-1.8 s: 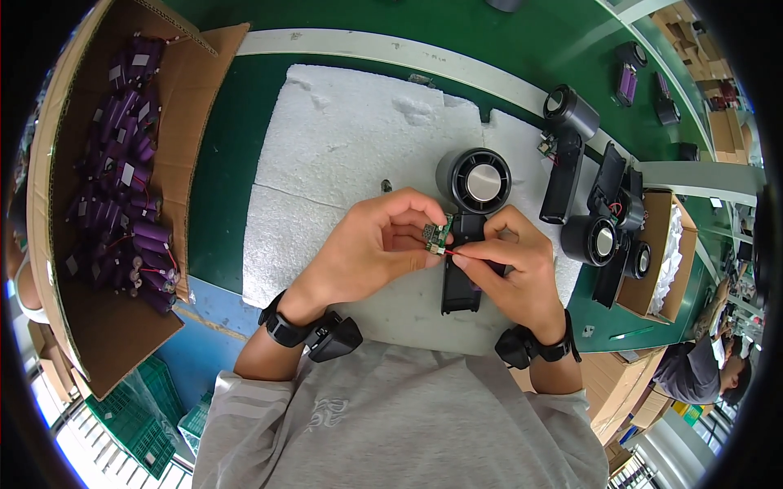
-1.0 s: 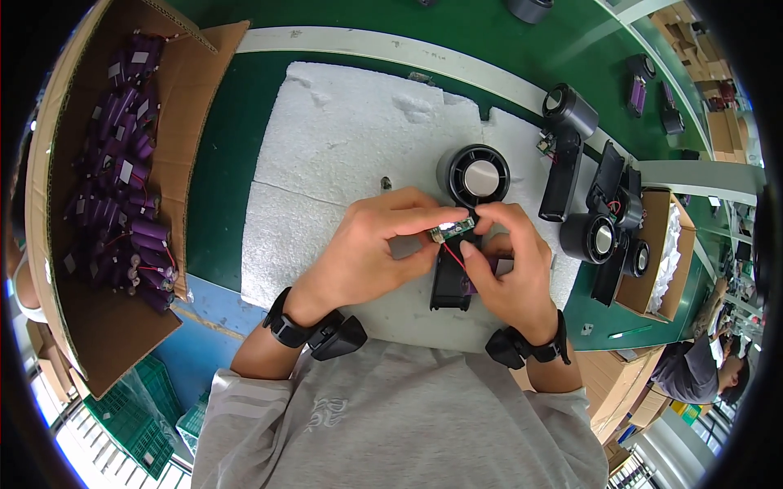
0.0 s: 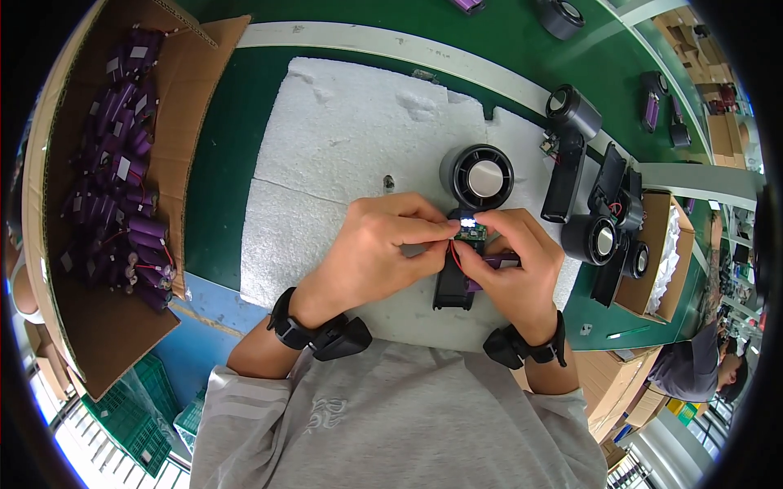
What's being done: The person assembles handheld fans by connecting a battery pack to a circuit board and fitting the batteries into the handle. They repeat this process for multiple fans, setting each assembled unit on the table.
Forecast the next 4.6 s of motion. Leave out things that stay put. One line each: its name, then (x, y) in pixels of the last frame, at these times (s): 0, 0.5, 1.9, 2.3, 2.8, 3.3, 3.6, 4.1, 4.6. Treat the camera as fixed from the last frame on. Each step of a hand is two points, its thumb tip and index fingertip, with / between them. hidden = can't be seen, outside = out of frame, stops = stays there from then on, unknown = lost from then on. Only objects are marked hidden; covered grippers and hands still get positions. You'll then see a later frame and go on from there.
purple battery pack: (487, 271) (487, 271) (487, 271) (487, 271) (505, 276) (507, 277) (497, 290) stops
left hand: (436, 244)/(456, 228) (434, 246)/(458, 224) (436, 239)/(467, 218) (435, 241)/(474, 227) stops
right hand: (463, 242)/(478, 215) (472, 247)/(483, 225) (474, 247)/(479, 229) (477, 257)/(486, 222) (511, 287)/(519, 273) (506, 287)/(509, 282) (500, 293)/(505, 285) stops

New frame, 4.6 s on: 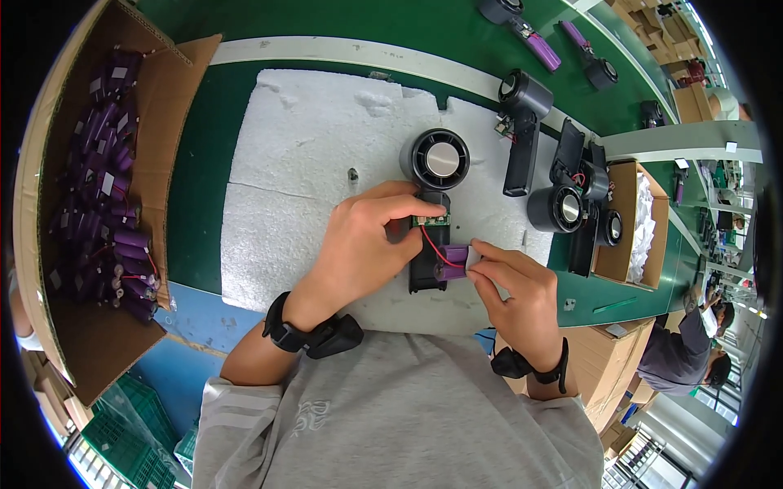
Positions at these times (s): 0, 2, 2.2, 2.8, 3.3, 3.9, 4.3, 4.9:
black handheld fan body: (433, 192) (440, 192) (441, 192) (447, 196) (451, 204) (451, 206) (462, 204) outside
purple battery pack: (461, 262) (472, 297) (465, 293) (446, 271) (446, 273) (444, 270) (453, 267) (468, 10)
left hand: (410, 233)/(438, 209) (423, 238)/(439, 210) (423, 237)/(439, 211) (423, 234)/(440, 213) (424, 239)/(441, 214) (425, 257)/(442, 215) (427, 249)/(444, 209) (413, 185)/(407, 161)
right hand: (475, 275)/(477, 266) (477, 342)/(449, 256) (463, 322)/(453, 248) (439, 302)/(438, 246) (443, 298)/(444, 261) (434, 285)/(438, 241) (442, 293)/(437, 245) (539, 136)/(550, 101)

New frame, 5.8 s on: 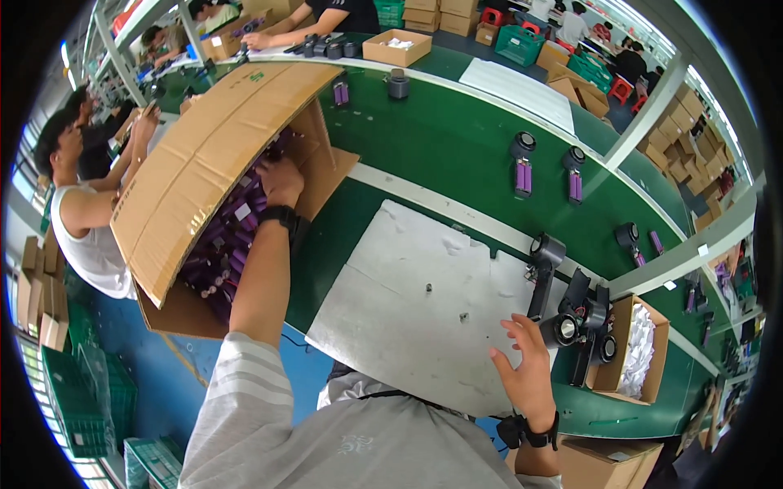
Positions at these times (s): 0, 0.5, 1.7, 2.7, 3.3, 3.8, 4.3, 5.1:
black handheld fan body: (398, 84) (398, 84) (415, 86) (480, 295) (483, 304) stops
purple battery pack: hidden hidden (481, 350) (489, 320) (478, 337) (477, 351) (477, 348) (471, 354)
small green circuit board: hidden hidden hidden (466, 309) (453, 320) stops
left hand: (289, 171)/(279, 159) (291, 179)/(295, 166) (424, 102)/(415, 77) (471, 268)/(465, 290) (449, 331)/(458, 317) (450, 334)/(458, 319) (452, 330)/(463, 315) (443, 329)/(457, 323)
right hand: (496, 353)/(505, 324) (480, 369)/(485, 340) (456, 358)/(461, 338) (473, 324)/(487, 316) (470, 323)/(478, 317) (467, 339)/(472, 331) (471, 342)/(475, 327) (470, 351)/(468, 332)

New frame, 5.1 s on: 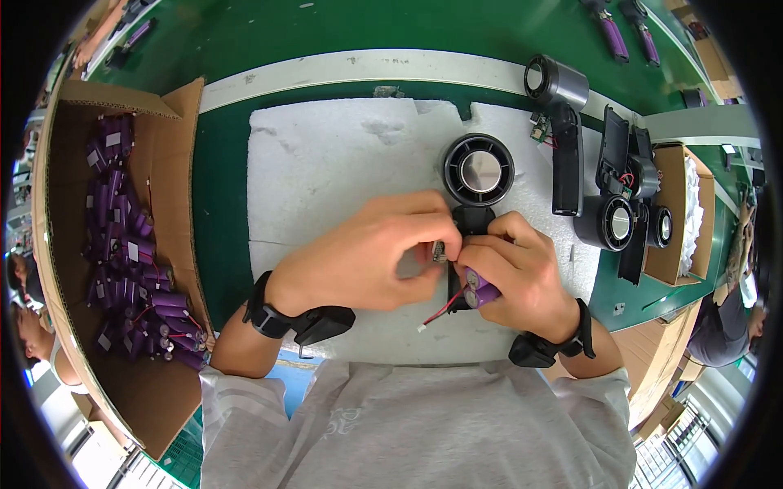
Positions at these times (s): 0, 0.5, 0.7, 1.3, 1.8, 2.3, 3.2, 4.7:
black handheld fan body: (475, 207) (477, 203) (473, 203) (476, 204) (476, 206) (477, 204) (473, 204) (464, 183)
purple battery pack: (480, 289) (491, 269) (493, 264) (508, 264) (515, 261) (517, 266) (515, 235) (515, 244)
small green circuit board: (439, 252) (451, 244) (450, 238) (463, 233) (467, 234) (466, 233) (476, 238) (472, 214)
left hand: (426, 267)/(443, 257) (456, 259)/(467, 205) (455, 255)/(480, 209) (444, 254)/(467, 220) (456, 250)/(456, 224) (456, 249)/(456, 222) (449, 245)/(475, 227) (461, 224)/(476, 201)
right hand: (478, 275)/(466, 261) (468, 245)/(467, 229) (469, 241)/(466, 227) (482, 246)/(478, 228) (482, 239)/(485, 224) (481, 240)/(483, 224) (491, 242)/(497, 234) (472, 232)/(471, 219)

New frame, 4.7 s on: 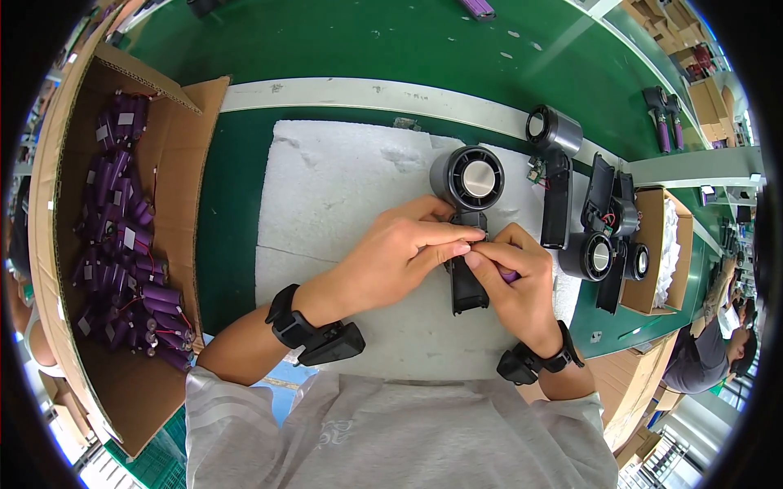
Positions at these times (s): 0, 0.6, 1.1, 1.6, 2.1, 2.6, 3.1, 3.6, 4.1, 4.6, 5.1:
black handheld fan body: (467, 214) (472, 214) (469, 215) (470, 214) (470, 213) (469, 215) (469, 213) (470, 213) (470, 218) (468, 230) (469, 227)
purple battery pack: (507, 271) (509, 270) (515, 272) (511, 271) (501, 279) (497, 286) (496, 286) (498, 285) (496, 289) (498, 272) (498, 269)
small green circuit board: (471, 242) (471, 241) (471, 243) (472, 243) (471, 242) (471, 244) (471, 242) (470, 243) (470, 249) (470, 258) (471, 257)
left hand: (461, 251)/(475, 231) (462, 250)/(477, 234) (462, 247)/(473, 232) (460, 247)/(473, 232) (460, 249)/(475, 232) (453, 256)/(479, 234) (448, 255)/(479, 233) (446, 255)/(481, 233) (446, 257)/(477, 238) (445, 268)/(474, 253) (446, 265)/(472, 250)
right hand: (469, 259)/(469, 247) (466, 262)/(465, 249) (483, 257)/(484, 241) (469, 258)/(477, 243) (468, 257)/(476, 250) (467, 268)/(473, 268) (465, 266)/(471, 266) (466, 267)/(471, 262) (467, 268)/(471, 263) (469, 269)/(482, 234) (468, 265)/(478, 237)

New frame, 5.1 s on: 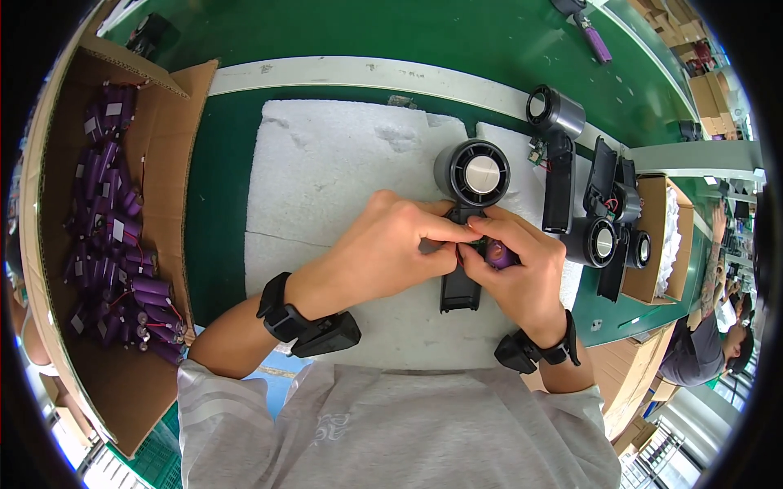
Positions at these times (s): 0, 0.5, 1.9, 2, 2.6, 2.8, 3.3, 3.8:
purple battery pack: (499, 253) (502, 290) (501, 262) (501, 263) (501, 258) (504, 258) (493, 315) (479, 303)
left hand: (444, 249)/(471, 233) (450, 239)/(478, 223) (444, 241)/(477, 223) (444, 241)/(477, 223) (447, 239)/(474, 224) (447, 240)/(476, 222) (462, 250)/(478, 224) (461, 247)/(478, 227)
right hand: (467, 248)/(477, 219) (489, 300)/(493, 233) (514, 278)/(520, 270) (515, 277)/(521, 269) (555, 277)/(573, 233) (495, 271)/(492, 228) (495, 356)/(484, 263) (480, 329)/(482, 262)

